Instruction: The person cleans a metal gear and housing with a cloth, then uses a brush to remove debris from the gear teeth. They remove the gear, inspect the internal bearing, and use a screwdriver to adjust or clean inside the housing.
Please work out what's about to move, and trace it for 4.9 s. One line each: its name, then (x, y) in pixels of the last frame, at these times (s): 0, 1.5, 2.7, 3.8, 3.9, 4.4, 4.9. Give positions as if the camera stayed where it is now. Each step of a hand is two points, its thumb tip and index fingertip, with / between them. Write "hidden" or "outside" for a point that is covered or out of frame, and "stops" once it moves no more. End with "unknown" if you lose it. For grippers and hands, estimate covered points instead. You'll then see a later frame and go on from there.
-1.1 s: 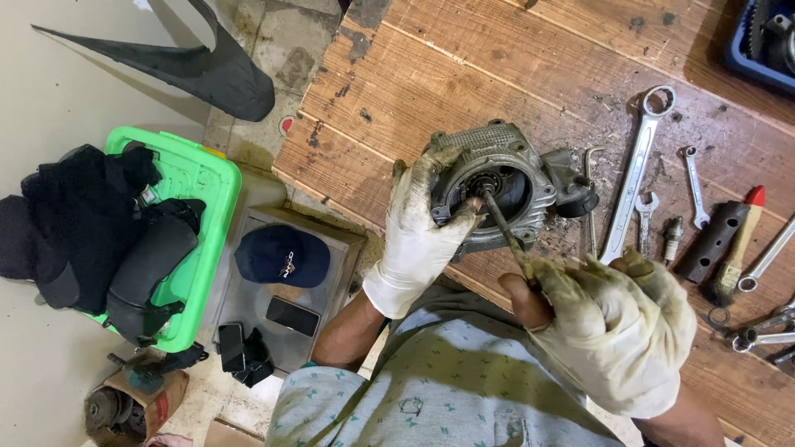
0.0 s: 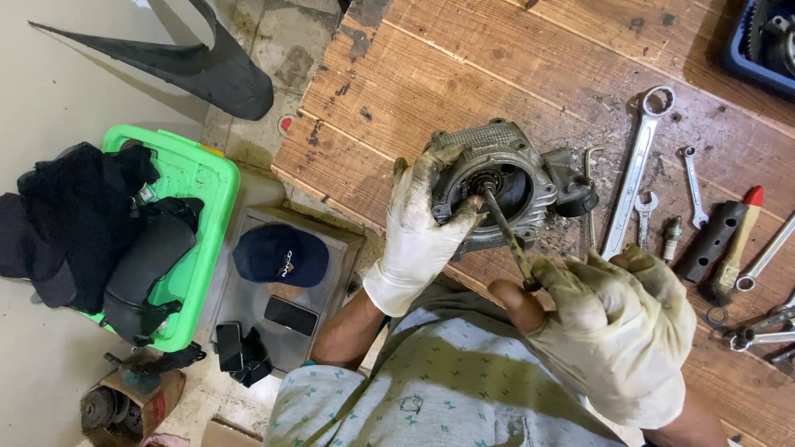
grey metal engine housing: (492, 186) (492, 188) (464, 155) (473, 164) (474, 164) (475, 163) (502, 171)
screwdriver: (517, 250) (513, 244) (498, 243) (490, 248) stops
left hand: (478, 197)/(456, 154) (480, 202)/(458, 156) (450, 200)/(419, 174) (459, 201)/(450, 158) (461, 201)/(451, 158) (460, 202)/(449, 156) (488, 235)/(467, 162)
right hand: (491, 282)/(540, 265) (521, 282)/(525, 249) (515, 274)/(506, 240) (500, 261)/(486, 244) stops

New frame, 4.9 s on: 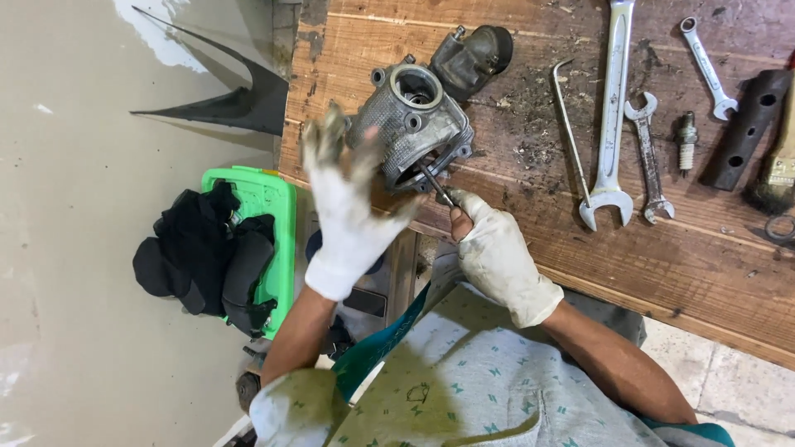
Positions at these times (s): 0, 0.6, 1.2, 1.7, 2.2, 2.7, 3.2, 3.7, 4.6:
screwdriver: (452, 204) (464, 226) (444, 203) (443, 201) (444, 200) (443, 201) (444, 204) (447, 202) (456, 209)
left hand: (422, 190)/(366, 126) (415, 172)/(408, 98) (410, 168)/(406, 96) (409, 169)/(406, 90) (408, 168)/(406, 90) (408, 169)/(405, 90) (408, 166)/(405, 89) (408, 168)/(404, 89) (425, 176)/(399, 93)
right hand: (457, 213)/(444, 198) (461, 239)/(474, 226) (451, 212)/(442, 198) (452, 211)/(441, 201) (451, 208)/(443, 216) (453, 211)/(443, 203) (450, 209)/(442, 215) (452, 210)/(444, 213) (465, 223)/(458, 206)

